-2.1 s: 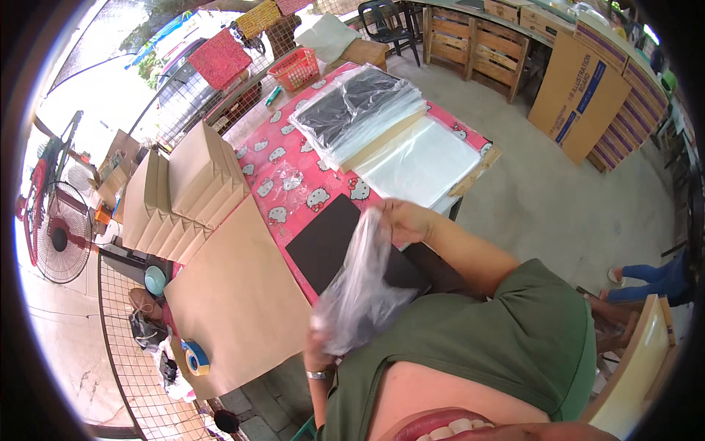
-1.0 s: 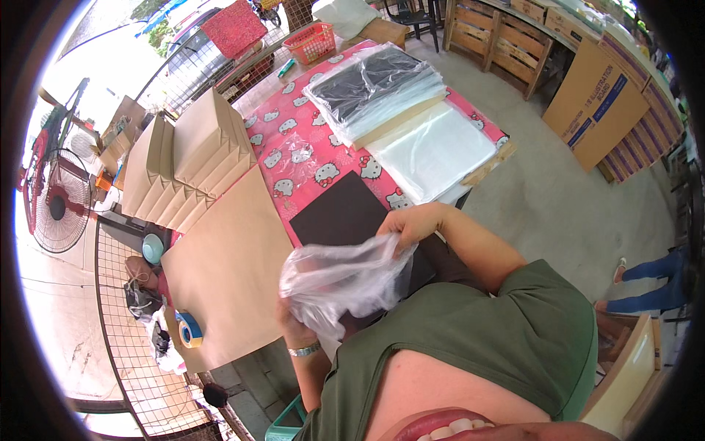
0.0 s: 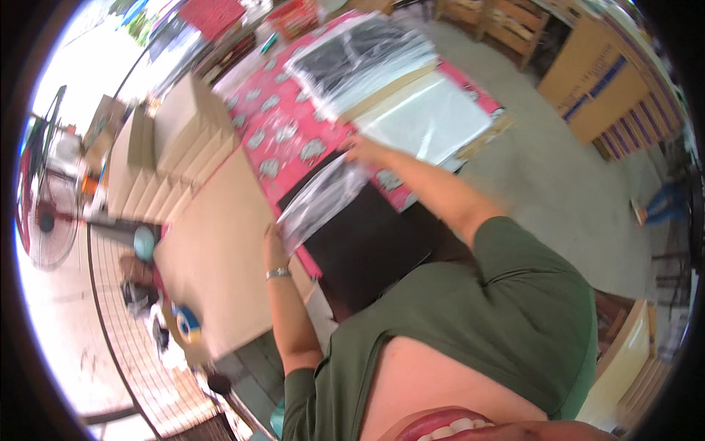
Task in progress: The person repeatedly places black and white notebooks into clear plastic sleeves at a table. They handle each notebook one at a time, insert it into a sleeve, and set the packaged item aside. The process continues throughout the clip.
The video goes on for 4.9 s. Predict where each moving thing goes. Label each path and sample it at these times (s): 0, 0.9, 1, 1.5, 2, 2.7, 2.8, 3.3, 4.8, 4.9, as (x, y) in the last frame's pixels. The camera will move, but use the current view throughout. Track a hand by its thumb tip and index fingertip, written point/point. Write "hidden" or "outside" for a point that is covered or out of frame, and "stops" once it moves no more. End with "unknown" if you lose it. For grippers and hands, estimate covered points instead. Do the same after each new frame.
clear plastic sleeve: (323, 201) (283, 174) (275, 166) (330, 244) (360, 273) (363, 274) (362, 273) (363, 271) (361, 289) (370, 299)
black and white board: (355, 234) (340, 219) (339, 215) (356, 255) (360, 274) (357, 275) (357, 273) (357, 271) (356, 290) (362, 297)
left hand: (278, 224)/(281, 222) (241, 197)/(243, 195) (228, 192)/(231, 189) (216, 293)/(223, 284) (282, 300)/(288, 297) (344, 291)/(347, 286) (348, 289)/(350, 284) (355, 284)/(357, 279) (325, 292)/(326, 282) (323, 294)/(323, 285)
right hand: (348, 159)/(339, 151) (312, 128)/(314, 126) (309, 115)/(312, 112) (400, 217)/(363, 186) (429, 228)/(409, 213) (406, 216)/(401, 208) (407, 217)/(401, 207) (549, 162)/(558, 143) (471, 277)/(443, 240) (453, 290)/(420, 273)

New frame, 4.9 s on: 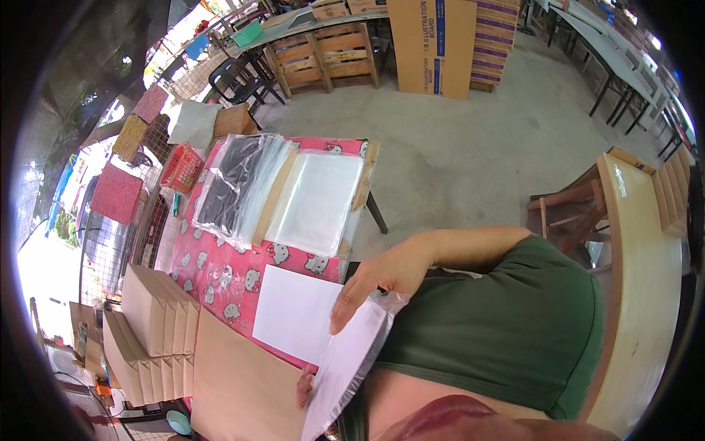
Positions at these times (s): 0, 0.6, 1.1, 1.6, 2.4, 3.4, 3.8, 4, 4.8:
clear plastic sleeve: (350, 362) (312, 349) (318, 332) (326, 336) (328, 331) (322, 321) (271, 306) (287, 316) (222, 387)
black and white board: (348, 364) (307, 353) (315, 336) (319, 338) (319, 334) (321, 321) (274, 307) (290, 317) (223, 386)
left hand: (327, 379)/(325, 372) (323, 364)/(319, 364) (323, 357)/(319, 357) (326, 358)/(322, 359) (326, 357)/(321, 356) (333, 352)/(323, 349) (323, 352)/(315, 346) (317, 363)/(313, 355) (275, 402)/(259, 397)
right hand: (378, 322)/(338, 327) (333, 312)/(326, 310) (348, 282)/(335, 278) (340, 275)/(330, 271) outside (341, 296)/(332, 287) (333, 294)/(324, 285) (318, 294)/(313, 279) (335, 235)/(333, 232)

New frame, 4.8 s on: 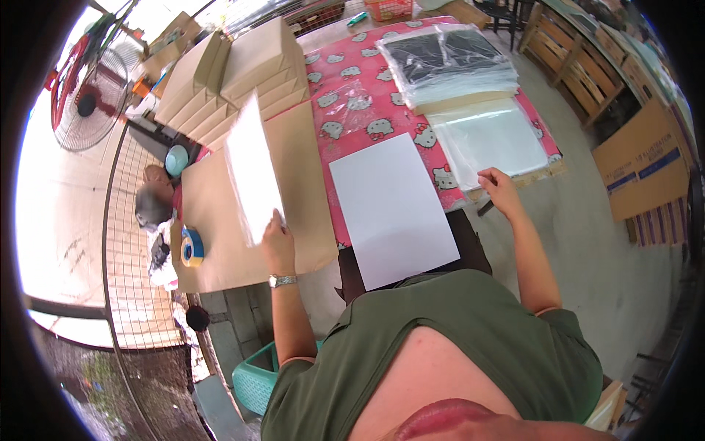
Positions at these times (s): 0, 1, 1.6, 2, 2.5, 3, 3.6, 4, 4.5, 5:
clear plastic sleeve: (253, 171) (280, 195) stops
black and white board: (256, 171) (280, 195) stops
clear plastic sleeve: (487, 143) (487, 143) (488, 142) (470, 190) (461, 243) (473, 234) (460, 240) (407, 248) (442, 215) (440, 232)
left hand: (284, 228)/(276, 211) (358, 241)/(351, 231) (394, 242)/(393, 231) (417, 236)/(413, 221) (390, 232)/(387, 231) (401, 231)/(401, 225) (395, 227)/(395, 224) (347, 221)/(363, 217) (354, 234)/(361, 222) (355, 234)/(367, 224)
right hand: (482, 181)/(482, 177) (479, 164)/(480, 158) (471, 151)/(468, 148) (419, 219)/(419, 215) (408, 220)/(410, 219) (405, 212)/(407, 209) (408, 201)/(411, 203) (419, 250)/(413, 250) (467, 185)/(459, 182) (485, 193)/(480, 198)

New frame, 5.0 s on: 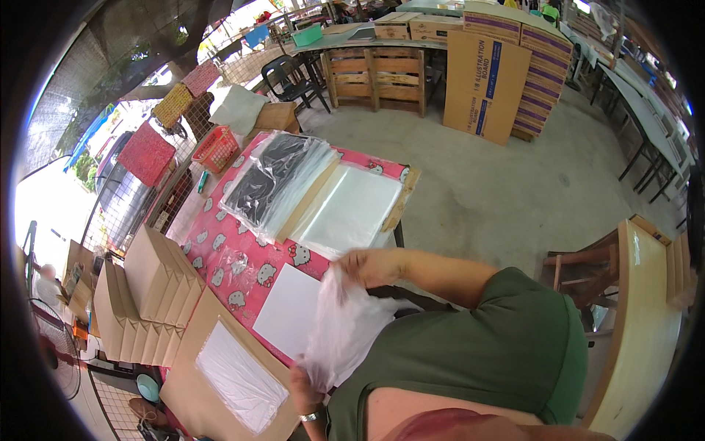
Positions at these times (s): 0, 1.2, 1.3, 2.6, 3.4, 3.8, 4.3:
clear plastic sleeve: (344, 325) (323, 333) (317, 323) (280, 297) (304, 364) (356, 371) (359, 366)
black and white board: (300, 314) (300, 314) (300, 314) (319, 321) (308, 369) (356, 377) (362, 371)
left hand: (299, 369)/(304, 355) (278, 377)/(287, 366) (290, 375)/(299, 367) (249, 329)/(253, 330) (242, 416)/(238, 400) (291, 432)/(292, 417) (300, 416)/(301, 409)
right hand: (344, 276)/(346, 282) (334, 291)/(335, 291) (329, 282)/(329, 282) (279, 259)/(277, 255) (331, 295)/(298, 282) (386, 320)/(349, 316) (375, 305)/(352, 305)

